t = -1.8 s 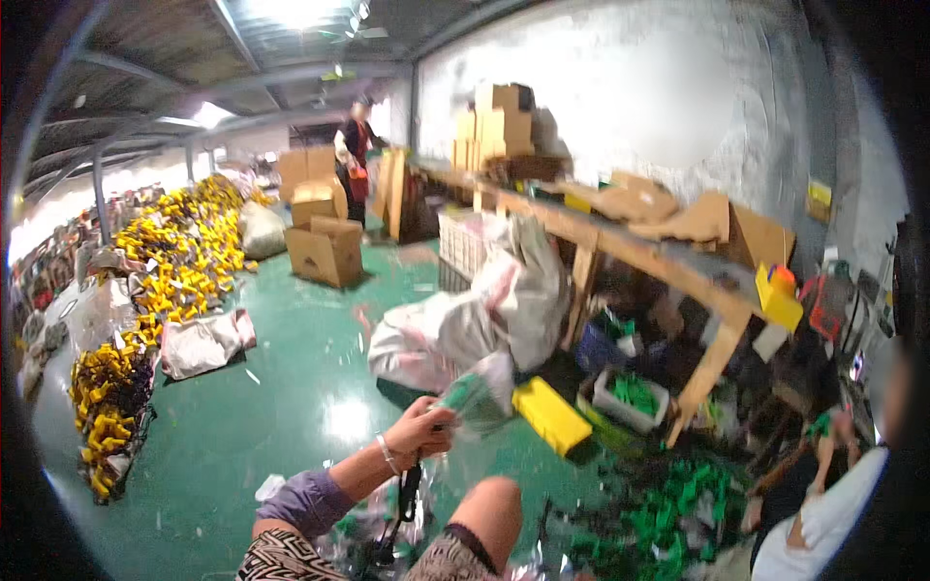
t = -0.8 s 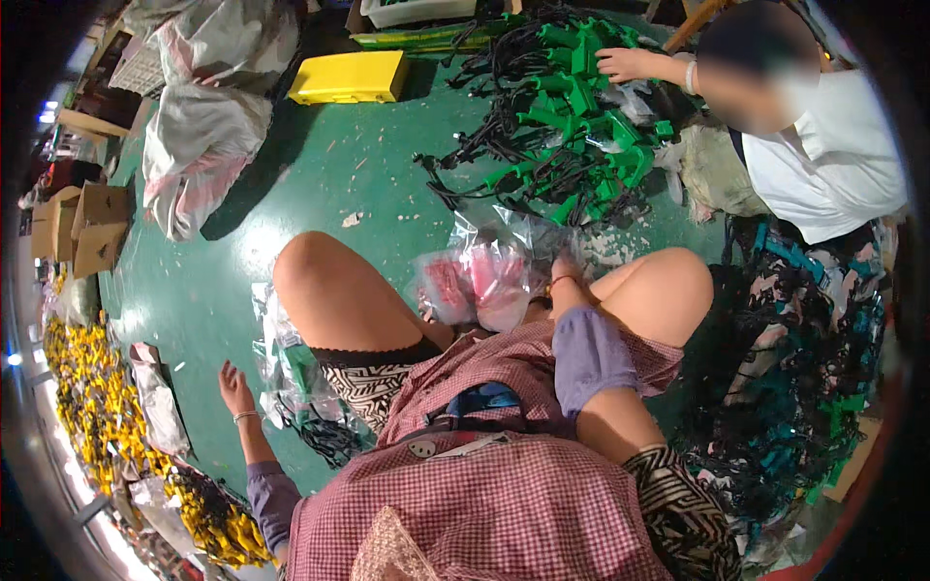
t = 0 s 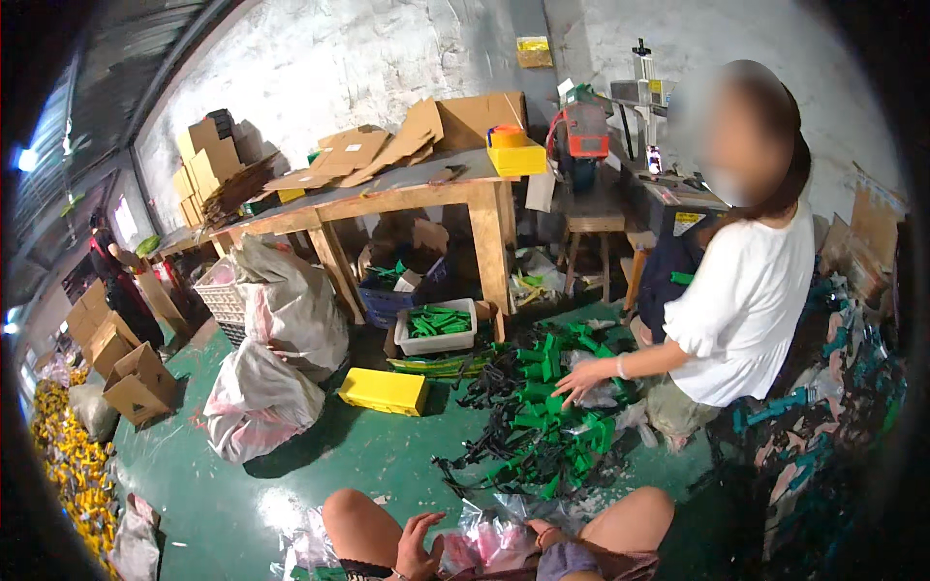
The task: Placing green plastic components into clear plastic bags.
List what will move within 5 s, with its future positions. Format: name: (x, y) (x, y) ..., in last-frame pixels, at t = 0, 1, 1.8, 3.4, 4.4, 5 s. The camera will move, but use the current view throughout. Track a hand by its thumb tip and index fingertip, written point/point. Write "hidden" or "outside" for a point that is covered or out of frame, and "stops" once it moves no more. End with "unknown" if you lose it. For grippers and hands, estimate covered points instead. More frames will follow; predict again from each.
clear plastic bag: (511, 516) (490, 535) (496, 481) (651, 439) (407, 430) (432, 454)
green corded tool: hidden hidden hidden (596, 444) (399, 488) (409, 496)
left hand: (438, 539)/(435, 519) (493, 543)/(481, 511) (454, 505)/(455, 480) (561, 459)/(561, 457) (369, 526)/(387, 514) (348, 530)/(379, 503)
right hand: (574, 351)/(580, 355) (500, 517)/(504, 513) (547, 482)/(539, 483) (674, 426)/(681, 422) (448, 494)/(437, 475) (438, 544)/(428, 541)

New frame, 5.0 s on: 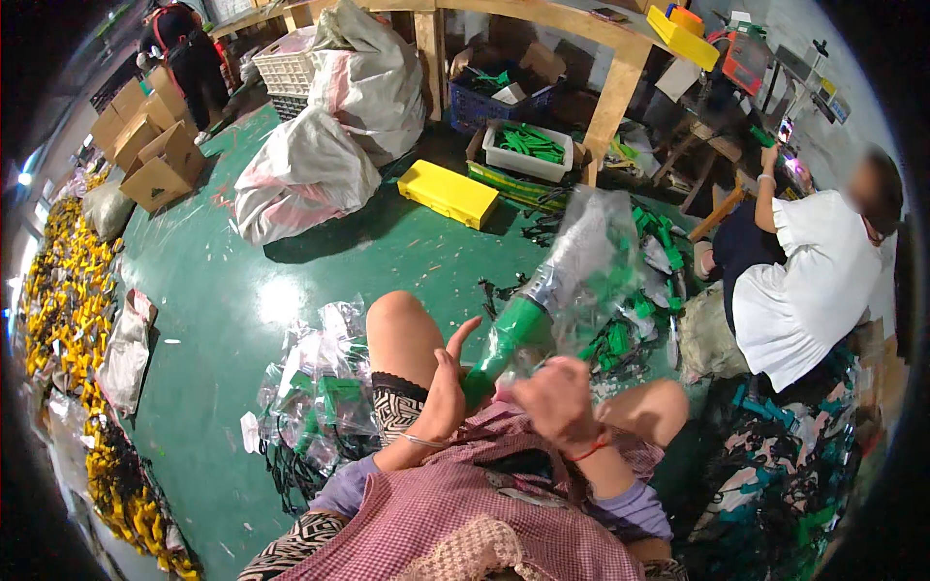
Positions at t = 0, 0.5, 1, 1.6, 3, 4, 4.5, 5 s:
clear plastic bag: (570, 276) (489, 308) (489, 331) (290, 391) hidden hidden hidden hidden
green corded tool: (526, 320) (475, 309) (481, 327) (285, 399) hidden hidden hidden hidden
clear plastic bag: hidden hidden hidden (510, 389) (538, 395) (699, 319) (662, 283) (591, 326)
green corded tool: hidden hidden hidden hidden hidden hidden (603, 238) (518, 270)
left hand: (442, 353)/(470, 319) (389, 346)/(445, 329) (404, 393)/(421, 377) (259, 437)/(264, 447) (517, 385)/(521, 358) (574, 349)/(579, 340) (579, 236)/(575, 232) (506, 333)/(495, 313)
right hand: (530, 388)/(523, 381) (513, 442)/(507, 436) (554, 251)/(534, 248) (526, 388)/(527, 390) (544, 351)/(540, 356) (679, 322)/(672, 316) (642, 303)/(625, 298) (571, 323)/(566, 319)

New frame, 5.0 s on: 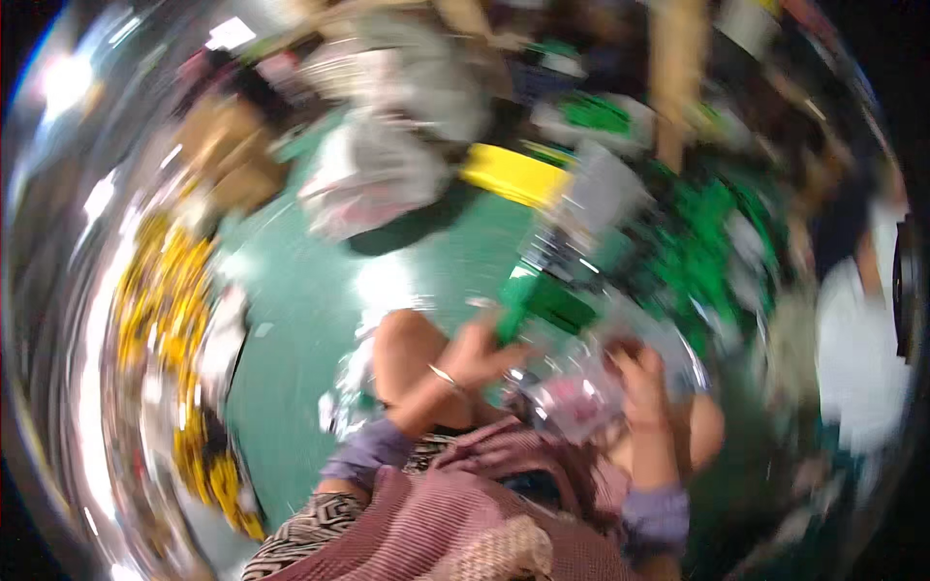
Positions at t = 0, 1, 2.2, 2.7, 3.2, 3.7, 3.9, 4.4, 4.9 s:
clear plastic bag: (603, 370) (530, 432) (450, 334) (369, 345) (338, 409) hidden hidden hidden hidden
green corded tool: (549, 283) (454, 419) (431, 366) (369, 343) (332, 411) hidden hidden hidden hidden
clear plastic bag: hidden hidden (600, 410) (600, 410) (656, 379) (585, 387) (636, 378) (673, 371) (675, 381)
green corded tool: hidden hidden hidden hidden hidden (660, 321) (660, 321) (676, 322) (600, 380)
left hand: (525, 356)/(520, 331) (410, 470)/(406, 435) (365, 413)/(404, 377) (335, 388)/(341, 381) (332, 437)/(330, 434) (524, 391)/(528, 349) (564, 389)/(579, 374) (632, 334)/(616, 327) (571, 390)/(566, 410)
right hand: (614, 347)/(612, 341) (616, 285)/(617, 263) (485, 430)/(475, 415) (477, 416)/(480, 410) (630, 405)/(633, 399) (552, 403)/(549, 380) (666, 390)/(673, 370) (710, 409)/(699, 400) (720, 391)/(711, 378)

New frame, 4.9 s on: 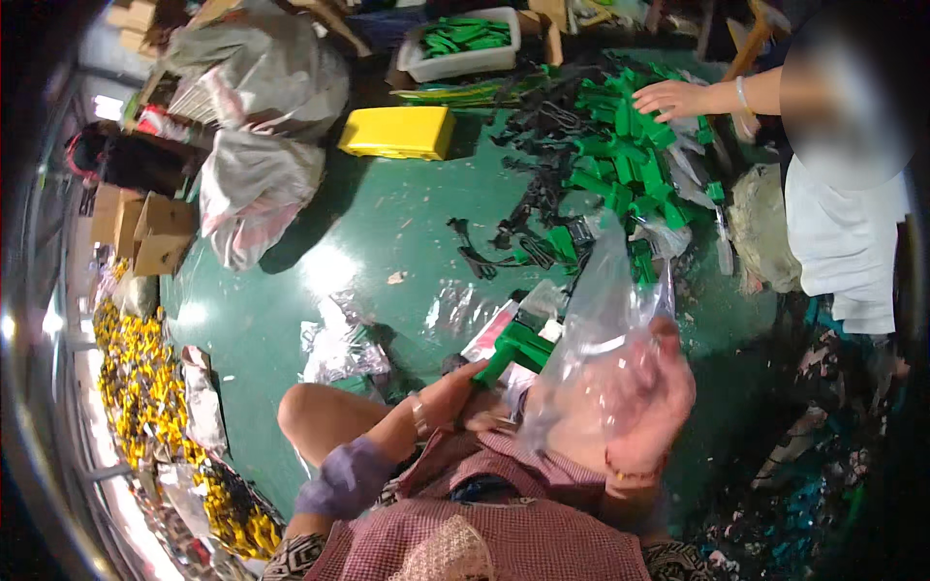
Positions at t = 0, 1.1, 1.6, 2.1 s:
clear plastic bag: (603, 334) (286, 387) (313, 442) (223, 523)
green corded tool: (520, 343) (303, 447) (294, 468) (239, 490)
left hand: (496, 360)/(501, 380) (313, 468)/(347, 453) (321, 489)/(345, 477) (260, 521)/(269, 515)
right hand: (666, 345)/(650, 324) (403, 473)/(370, 469) (433, 516)/(423, 506) (425, 329)/(422, 313)

